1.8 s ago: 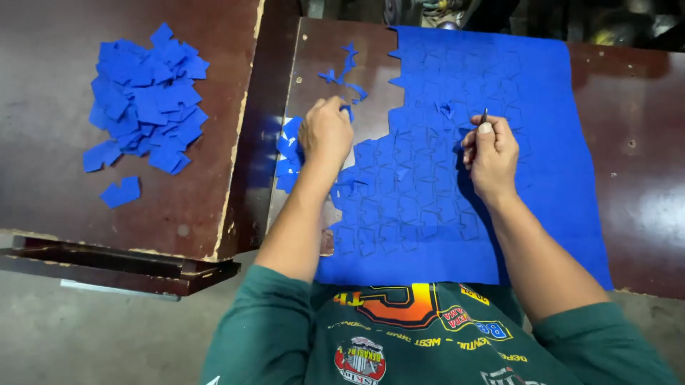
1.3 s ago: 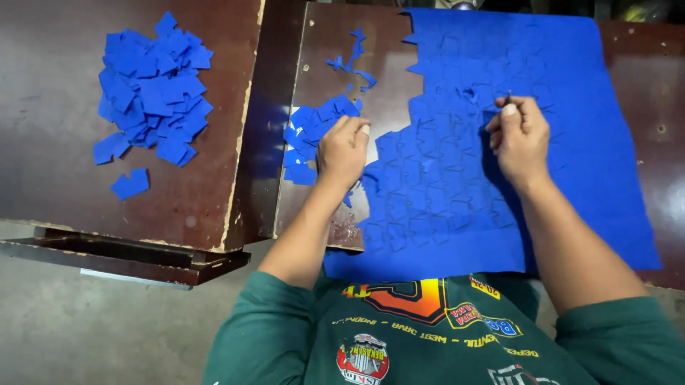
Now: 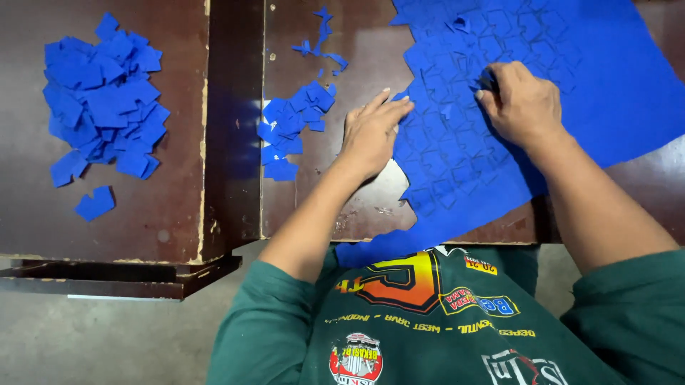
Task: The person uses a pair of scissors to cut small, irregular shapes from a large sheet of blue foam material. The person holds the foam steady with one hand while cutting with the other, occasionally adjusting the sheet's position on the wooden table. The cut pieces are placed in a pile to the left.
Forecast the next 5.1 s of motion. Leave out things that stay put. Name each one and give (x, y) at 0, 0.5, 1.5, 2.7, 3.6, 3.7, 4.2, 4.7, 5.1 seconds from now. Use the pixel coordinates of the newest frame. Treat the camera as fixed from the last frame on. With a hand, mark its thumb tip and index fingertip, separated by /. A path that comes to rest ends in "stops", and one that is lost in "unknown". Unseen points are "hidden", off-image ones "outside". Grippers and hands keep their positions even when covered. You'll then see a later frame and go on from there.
large blue foam sheet: (519, 102) (527, 101) (534, 97) (555, 80) (510, 85) (507, 84) (508, 76) (527, 35) (548, 22)
red-handled scissors: (487, 80) (490, 68) (492, 65) (503, 68) (482, 77) (480, 76) (489, 74) (580, 76) (511, 167)
jagged blue foam scrap strip: hidden hidden (377, 93) (387, 131) stops
left hand: (391, 124)/(412, 107) (389, 150)/(400, 126) (430, 146)/(415, 116) (459, 155)/(449, 163) (485, 153)/(457, 169) (489, 158)/(463, 175) (487, 159)/(466, 177) (483, 120)/(474, 148) (520, 91)/(509, 114)
right hand: (484, 93)/(492, 70) (487, 80)/(500, 60) (487, 79)/(497, 57) (498, 76)/(512, 58) (477, 86)/(490, 67) (476, 87)/(491, 66) (482, 86)/(495, 59) (564, 74)/(570, 58) (517, 140)/(497, 137)

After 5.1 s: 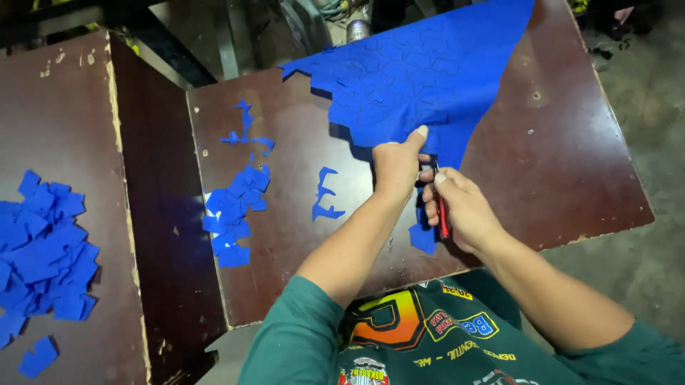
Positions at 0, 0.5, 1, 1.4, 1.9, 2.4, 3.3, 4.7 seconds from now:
red-handled scissors: (440, 201) (435, 186) (432, 178) (433, 191) (435, 190) (436, 188) (444, 171) (446, 168)
right hand: (437, 177)/(421, 177) (440, 162)/(422, 163) (436, 165)/(419, 169) (443, 167)/(426, 168) (448, 165)/(431, 164) (447, 162)/(431, 165) stops

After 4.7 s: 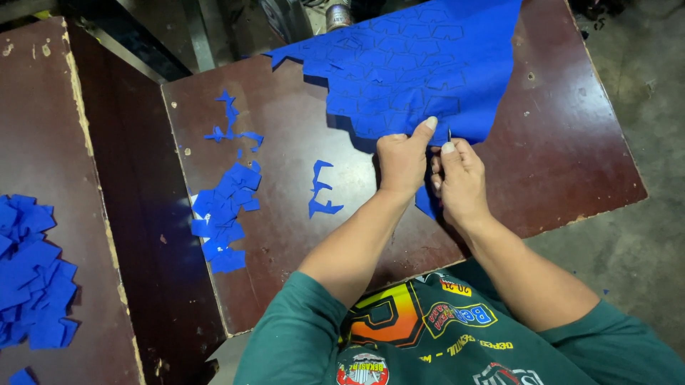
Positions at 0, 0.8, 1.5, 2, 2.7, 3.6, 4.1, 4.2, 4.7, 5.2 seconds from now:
large blue foam sheet: (417, 73) (417, 71) (418, 70) (419, 71) (420, 85) (433, 103) (436, 106) (440, 105) (438, 103) (438, 93)
red-handled scissors: (446, 155) (446, 150) (446, 149) (448, 142) (469, 100) (406, 231) (402, 231) (403, 228) (403, 218) (432, 204)
left hand: (430, 126)/(423, 154) (428, 126)/(424, 151) (428, 128)/(425, 138) (431, 129)/(426, 143) (435, 148)/(421, 164) (368, 192)/(351, 179) (370, 184)/(350, 177) (375, 182)/(359, 177) (381, 178)/(379, 180) (419, 166)/(420, 179)
right hand: (447, 145)/(433, 150) (446, 142)/(432, 147) (447, 142)/(433, 147) (448, 139)/(434, 146) (475, 81)/(457, 81) (395, 214)/(387, 227) (393, 207)/(382, 217) (396, 204)/(383, 212) (402, 197)/(389, 204) (442, 181)/(425, 186)

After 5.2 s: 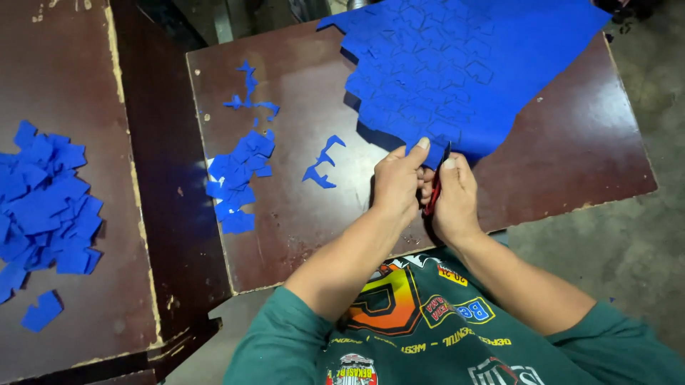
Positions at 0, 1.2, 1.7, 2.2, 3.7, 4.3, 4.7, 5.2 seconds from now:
large blue foam sheet: (449, 70) (434, 81) (424, 79) (406, 84) (394, 89) stops
red-handled scissors: (437, 182) (404, 180) (382, 177) (373, 192) (364, 181) (363, 177) stops
left hand: (427, 142)/(427, 156) (375, 151)/(366, 142) (357, 155)/(361, 159) (339, 161)/(343, 166) (340, 168)/(341, 171) (340, 164)/(341, 167) (335, 160)/(338, 166) (338, 164)/(341, 173)
right hand: (448, 159)/(432, 164) (413, 179)/(403, 190) (384, 173)/(381, 187) (366, 181)/(366, 197) (363, 175)/(354, 186) (363, 173)/(355, 183) stops

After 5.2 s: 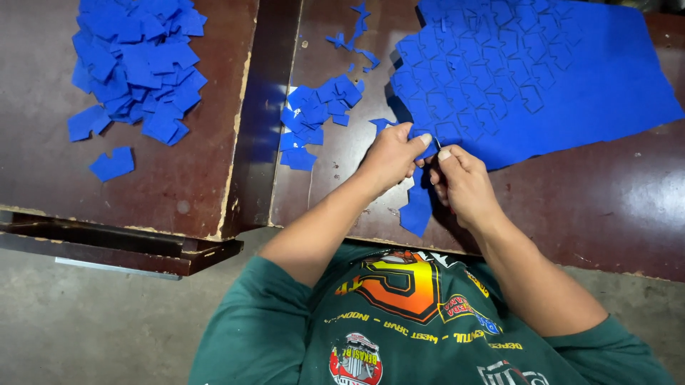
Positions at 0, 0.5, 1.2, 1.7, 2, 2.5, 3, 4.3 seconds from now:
large blue foam sheet: (522, 83) (520, 84) (518, 84) (521, 85) (523, 84) (524, 82) (545, 95) (592, 138)
red-handled scissors: (440, 158) (437, 157) (435, 155) (435, 153) (436, 153) (436, 165) (516, 83) (514, 78)
left hand: (423, 140)/(422, 149) (422, 137)/(424, 149) (423, 143)/(423, 153) (424, 146)/(425, 156) (424, 148)/(426, 157) (421, 147)/(423, 157) (426, 125)/(426, 127) (456, 104)/(455, 106)
right hand: (443, 153)/(429, 163) (440, 154)/(428, 162) (437, 153)/(429, 166) (437, 151)/(431, 165) (437, 150)/(432, 165) (437, 163)/(430, 179) (519, 87)/(521, 88) (513, 85)/(517, 89)

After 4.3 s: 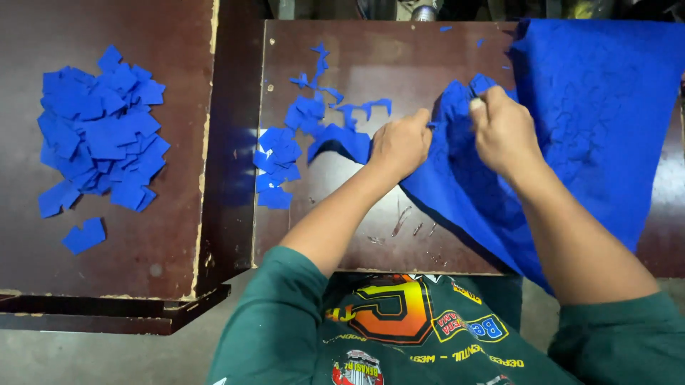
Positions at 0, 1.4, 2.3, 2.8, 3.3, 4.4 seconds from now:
large blue foam sheet: (546, 155) (560, 141) (560, 141) (560, 139) (555, 143) (518, 125)
red-handled scissors: (474, 97) (497, 123) (480, 155) (464, 141) (467, 131) (430, 172)
small bunch of blue foam pieces: (283, 152) (269, 168) (278, 155) stops
left hand: (422, 129)/(422, 130) (297, 124)/(296, 108) (424, 155)/(417, 149) (438, 152)/(428, 147) (425, 148)/(412, 144) (398, 144)/(401, 147)
right hand: (474, 104)/(480, 107) (499, 130)/(494, 124) (490, 131)/(478, 129) (468, 136)/(463, 129) (470, 128)/(468, 122) (419, 156)/(414, 170)

